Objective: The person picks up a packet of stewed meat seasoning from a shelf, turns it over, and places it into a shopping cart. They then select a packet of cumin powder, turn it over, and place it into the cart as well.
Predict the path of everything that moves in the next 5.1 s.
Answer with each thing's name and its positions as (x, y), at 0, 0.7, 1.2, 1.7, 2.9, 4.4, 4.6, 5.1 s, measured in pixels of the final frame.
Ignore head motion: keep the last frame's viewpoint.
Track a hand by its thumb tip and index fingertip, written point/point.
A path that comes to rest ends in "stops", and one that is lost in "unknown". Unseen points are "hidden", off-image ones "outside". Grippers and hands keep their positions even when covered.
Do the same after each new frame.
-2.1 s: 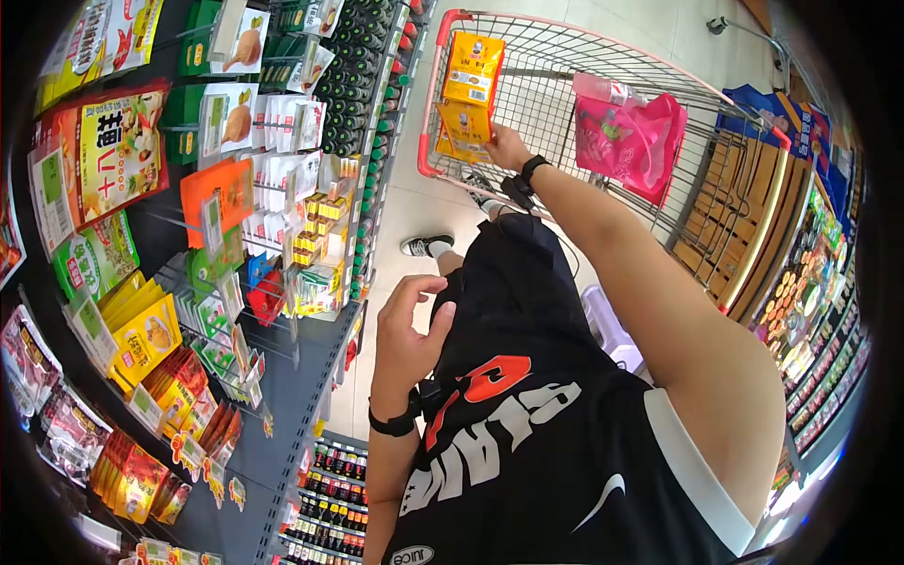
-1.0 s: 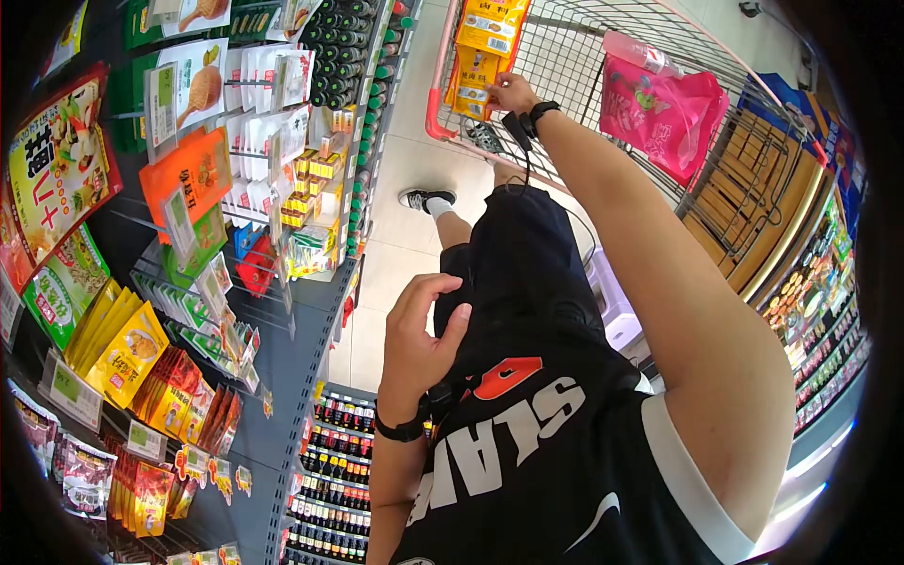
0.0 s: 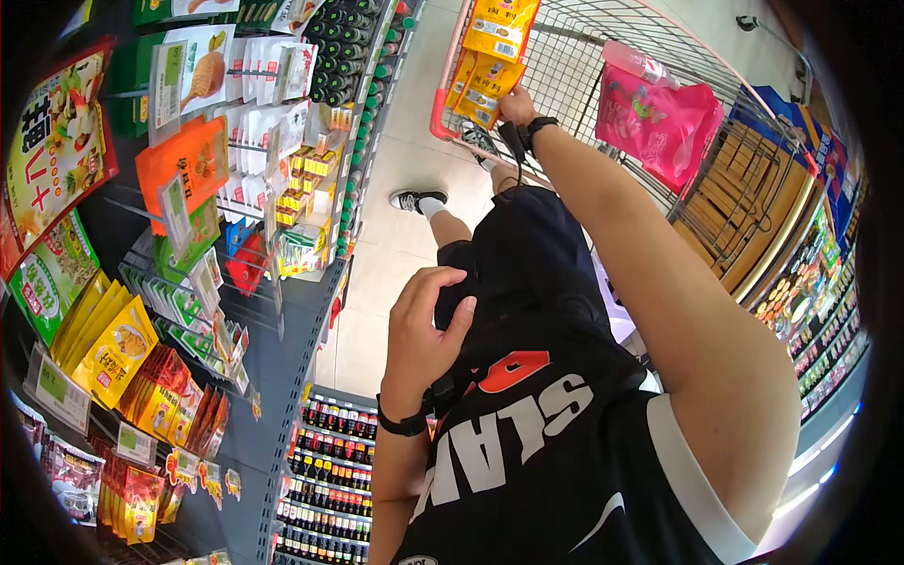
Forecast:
yellow stewed meat seasoning packet: hidden hidden hidden hidden outside (155, 501) (156, 500) (188, 527)
left hand: (468, 298)/(460, 278) (472, 289)/(465, 268) (470, 293)/(462, 273) (459, 360)/(454, 339) outside (160, 502)/(149, 491) (156, 501)/(150, 495) (186, 530)/(175, 523)
right hand: (497, 99)/(493, 86) (486, 97)/(483, 89) (484, 98)/(492, 88) (516, 94)/(515, 94) (273, 351)/(277, 347) (316, 314)/(314, 309) (314, 309)/(313, 304) (319, 317)/(319, 312)

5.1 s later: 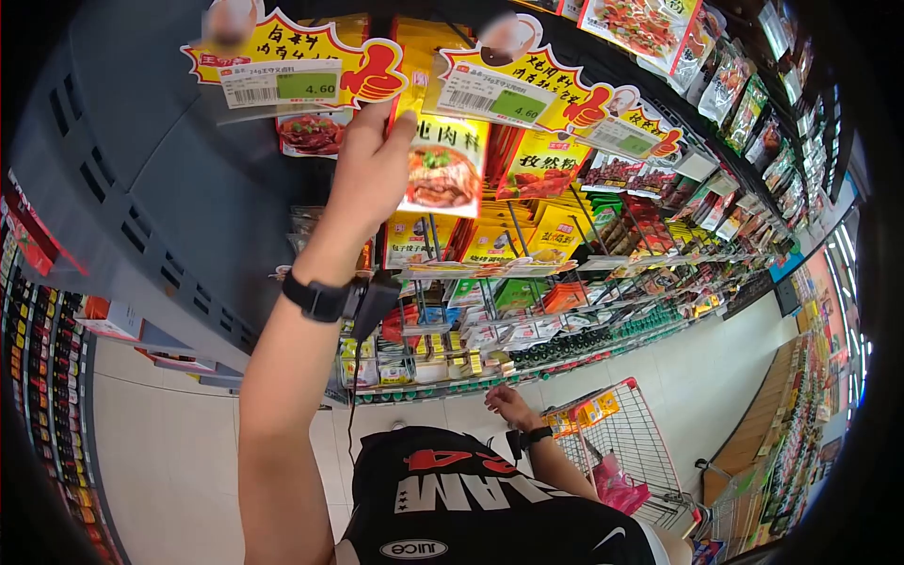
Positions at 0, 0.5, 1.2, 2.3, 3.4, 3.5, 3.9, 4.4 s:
yellow stewed meat seasoning packet: (444, 145) (461, 231) (564, 354) (674, 394) (675, 394) (662, 402) (603, 426) (584, 424)
left hand: (411, 117)/(418, 106) (411, 219)/(428, 193) (512, 364)/(516, 354) (626, 411)/(624, 396) (646, 393)/(643, 378) (645, 383)/(646, 368) (690, 376)/(693, 375) (707, 408)/(713, 407)
right hand: (489, 399)/(487, 398) (528, 370)/(525, 374) (668, 385)/(664, 386) (650, 417)/(636, 405) (653, 414)/(647, 411) (644, 423)/(639, 419) (593, 440)/(588, 440) (571, 432)/(568, 432)

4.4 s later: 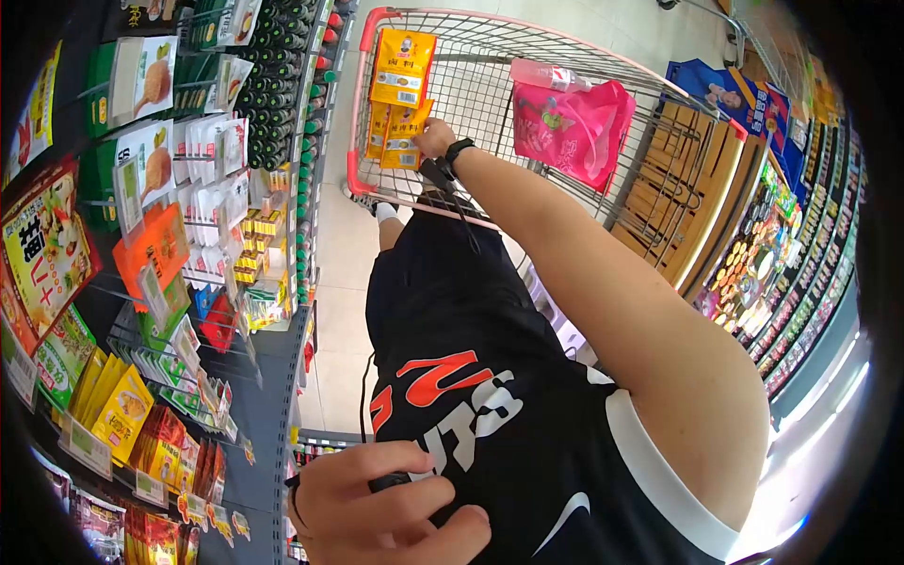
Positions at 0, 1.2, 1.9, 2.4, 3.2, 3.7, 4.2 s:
yellow stewed meat seasoning packet: hidden hidden hidden hidden (143, 521) (155, 530) (229, 532)
left hand: (449, 515)/(476, 515) (392, 477)/(397, 478) (455, 562)/outside (303, 554)/(301, 555) (182, 555)/(171, 548) (193, 564)/(182, 563) outside/(245, 562)
right hand: (413, 138)/(413, 134) (412, 138)/(414, 134) (425, 143)/(442, 145) (410, 121)/(403, 120) (316, 345)/(316, 344) (340, 324)/(342, 325) (319, 341)/(321, 341)

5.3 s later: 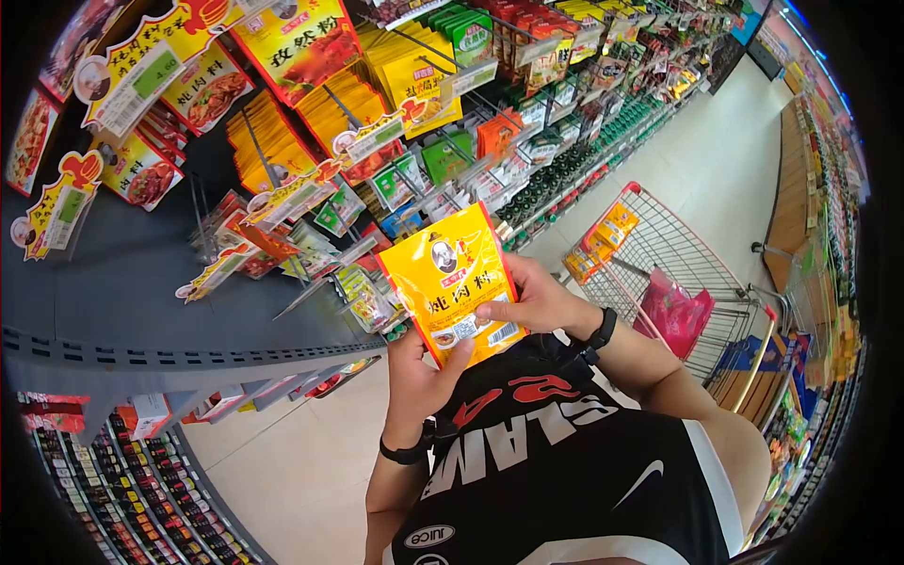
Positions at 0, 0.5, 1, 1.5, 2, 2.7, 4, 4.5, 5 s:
yellow stewed meat seasoning packet: (452, 287) (470, 289) (423, 325) (446, 295) (558, 241) (617, 188) (612, 172) (564, 217) (539, 218)
left hand: (466, 340)/(457, 321) (468, 342)/(459, 321) (452, 378)/(425, 328) (470, 337)/(447, 304) (563, 300)/(545, 263) (603, 205)/(592, 191) (602, 197)/(587, 171) (556, 252)/(549, 224) (546, 244)/(520, 229)
right hand: (480, 316)/(461, 274) (494, 320)/(478, 291) (463, 357)/(434, 327) (481, 313)/(470, 310) (543, 264)/(527, 243) (636, 206)/(626, 186) (626, 193)/(617, 179) (578, 241)/(571, 233) (560, 237)/(547, 226)

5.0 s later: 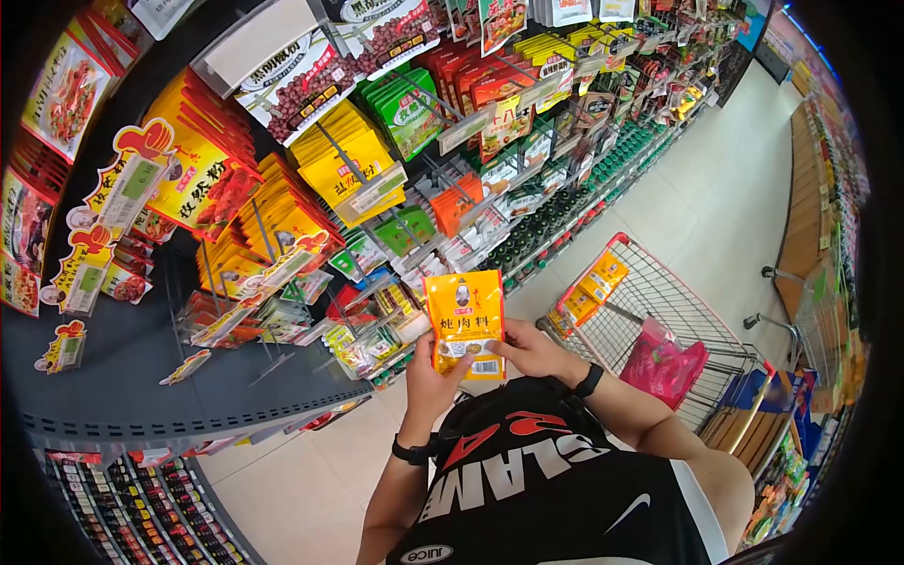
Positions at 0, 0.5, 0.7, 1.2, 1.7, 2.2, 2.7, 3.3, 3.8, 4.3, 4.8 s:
yellow stewed meat seasoning packet: (466, 325) (477, 333) (478, 327) (586, 252) (634, 298) (628, 301) (598, 306) (567, 311) (577, 304) (583, 302) (573, 307)
left hand: (470, 355)/(447, 336) (485, 363)/(471, 344) (488, 358)/(473, 342) (516, 364)/(512, 354) (565, 342)/(560, 331) (587, 320)/(579, 309) (581, 324)/(576, 314) (582, 332)/(578, 321) (575, 331)/(571, 320) (579, 331)/(576, 321) (580, 335)/(577, 326)
right hand: (486, 347)/(477, 332) (497, 359)/(484, 338) (505, 351)/(493, 332) (587, 281)/(590, 274) (630, 312)/(629, 308) (623, 319)/(624, 312) (598, 320)/(596, 312) (561, 323)/(561, 321) (583, 305)/(593, 301) (592, 288)/(604, 309) (577, 303)/(588, 319)

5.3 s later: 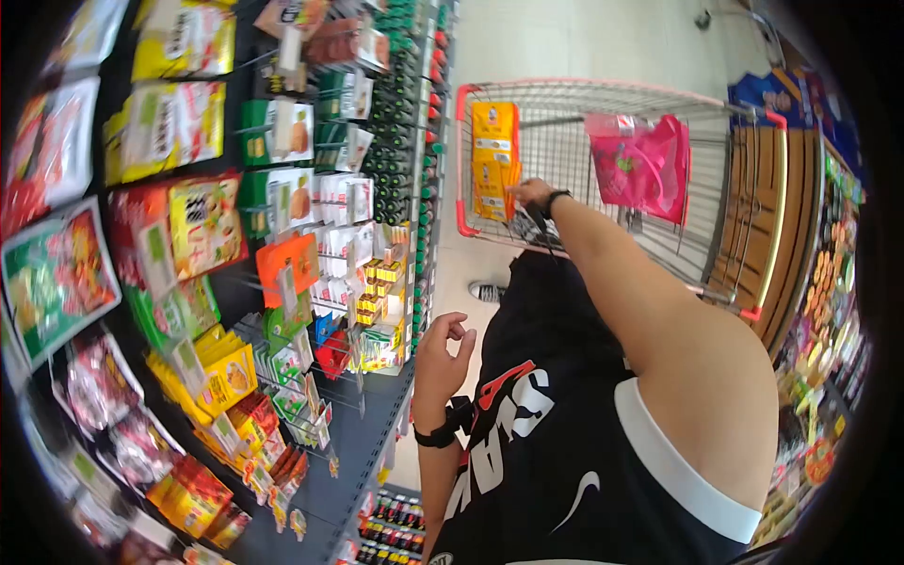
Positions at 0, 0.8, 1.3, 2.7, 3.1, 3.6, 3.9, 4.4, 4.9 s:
yellow and red cumin powder packet: (191, 497) (191, 497) (191, 497) (298, 547) (370, 495) (403, 455) (446, 417) (467, 349) (449, 324)
left hand: (476, 334)/(467, 320) (389, 435)/(376, 426) (388, 471)/(379, 468) (385, 473)/(377, 467) (404, 508)/(371, 482) (420, 451)/(381, 428) (465, 432)/(418, 403) (489, 392)/(461, 357) (448, 362)/(424, 317)
right hand: (507, 190)/(516, 195) (262, 498)/(263, 478) (255, 521)/(233, 518) (311, 553)/(309, 548) (391, 494)/(387, 487) (464, 468)/(439, 452) (475, 417)/(463, 406) (507, 341)/(492, 333) (518, 343)/(516, 330)

